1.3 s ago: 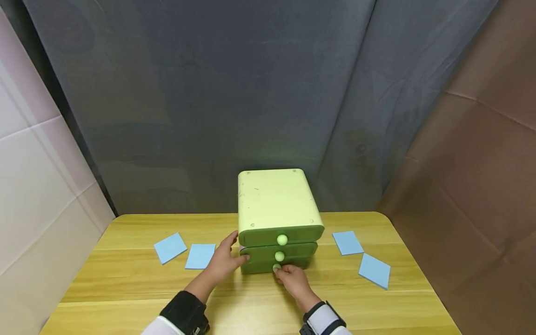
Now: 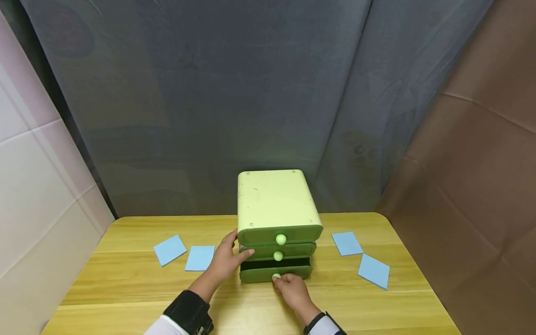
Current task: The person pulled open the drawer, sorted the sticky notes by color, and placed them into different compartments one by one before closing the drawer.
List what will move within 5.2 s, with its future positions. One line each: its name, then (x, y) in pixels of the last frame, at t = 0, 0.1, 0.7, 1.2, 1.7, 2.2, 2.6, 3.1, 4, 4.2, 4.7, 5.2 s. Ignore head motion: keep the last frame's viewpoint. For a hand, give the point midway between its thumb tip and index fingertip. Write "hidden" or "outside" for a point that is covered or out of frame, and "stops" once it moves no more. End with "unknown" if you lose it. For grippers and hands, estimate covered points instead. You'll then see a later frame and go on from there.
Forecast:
green drawer with round knob: (275, 271) (275, 272) (276, 278) (277, 281) stops
right hand: (280, 282) (280, 284) (281, 294) (283, 302) (284, 310) (285, 315) (293, 314) (332, 304) (361, 269) (367, 265) (375, 263) (378, 266)

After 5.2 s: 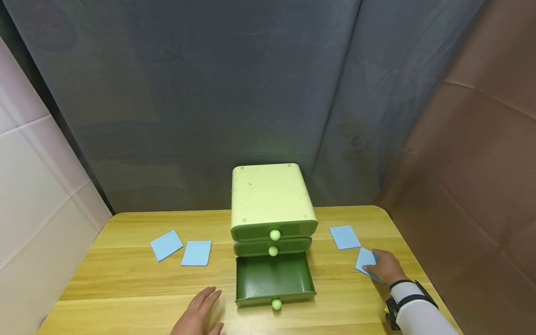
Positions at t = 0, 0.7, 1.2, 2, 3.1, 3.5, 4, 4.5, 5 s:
blue sticky note pad: (369, 264) (370, 268) (370, 270) (369, 270) (352, 263) (327, 259) (300, 271) (286, 279) (283, 282)
left hand: (228, 308) (231, 310) (232, 309) (232, 310) (234, 314) (240, 321) (245, 328) (246, 332) outside
right hand: (376, 260) (377, 264) (378, 266) (383, 264) (363, 256) (337, 254) (308, 266) (289, 272) (286, 276)

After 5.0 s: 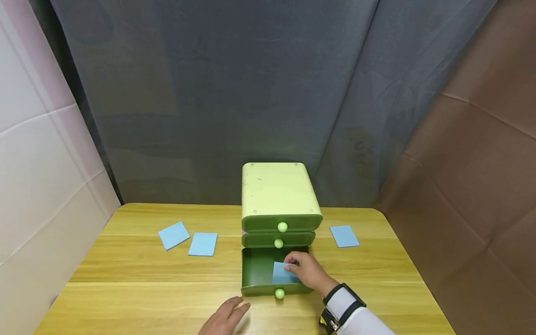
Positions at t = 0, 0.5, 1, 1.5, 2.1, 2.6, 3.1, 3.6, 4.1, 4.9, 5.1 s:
left hand: (259, 323) (260, 324) (263, 321) (270, 323) (276, 324) (276, 320) (272, 327) (272, 329) (277, 327) (284, 322) (285, 323)
right hand: (290, 268) (290, 265) (293, 263) (314, 256) (349, 243) (360, 243) (356, 245) (355, 245) (356, 246) (357, 249) (360, 245)

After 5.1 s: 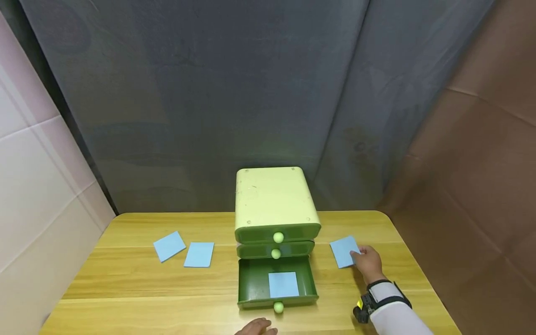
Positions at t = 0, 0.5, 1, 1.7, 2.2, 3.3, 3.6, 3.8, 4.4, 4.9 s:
blue sticky note pad: (345, 251) (346, 257) (342, 258) (305, 268) (286, 281) (284, 283) stops
left hand: outside outside outside outside outside outside outside outside (238, 328) (212, 298)
right hand: (363, 252) (363, 256) (357, 259) (320, 266) (300, 272) (294, 275) (294, 273) (294, 274) (294, 275) (285, 287)

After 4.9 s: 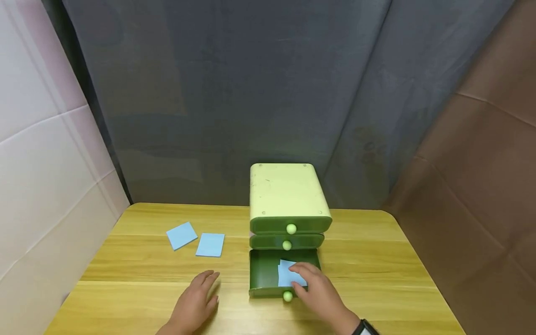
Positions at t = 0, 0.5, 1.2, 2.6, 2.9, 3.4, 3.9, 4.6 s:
left hand: (224, 286) (211, 261) (208, 249) (215, 246) (215, 243) (211, 243) (212, 242) (217, 247)
right hand: (296, 277) (278, 290) (259, 310) (256, 320) (257, 320) (260, 320) stops

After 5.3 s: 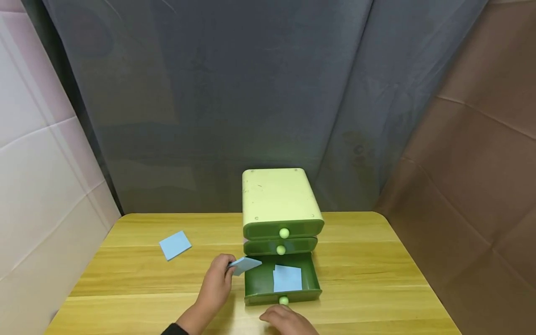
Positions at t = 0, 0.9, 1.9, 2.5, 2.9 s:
blue sticky note pad: (245, 265) (266, 271) (271, 278) stops
left hand: (241, 266) (266, 269) (272, 269) stops

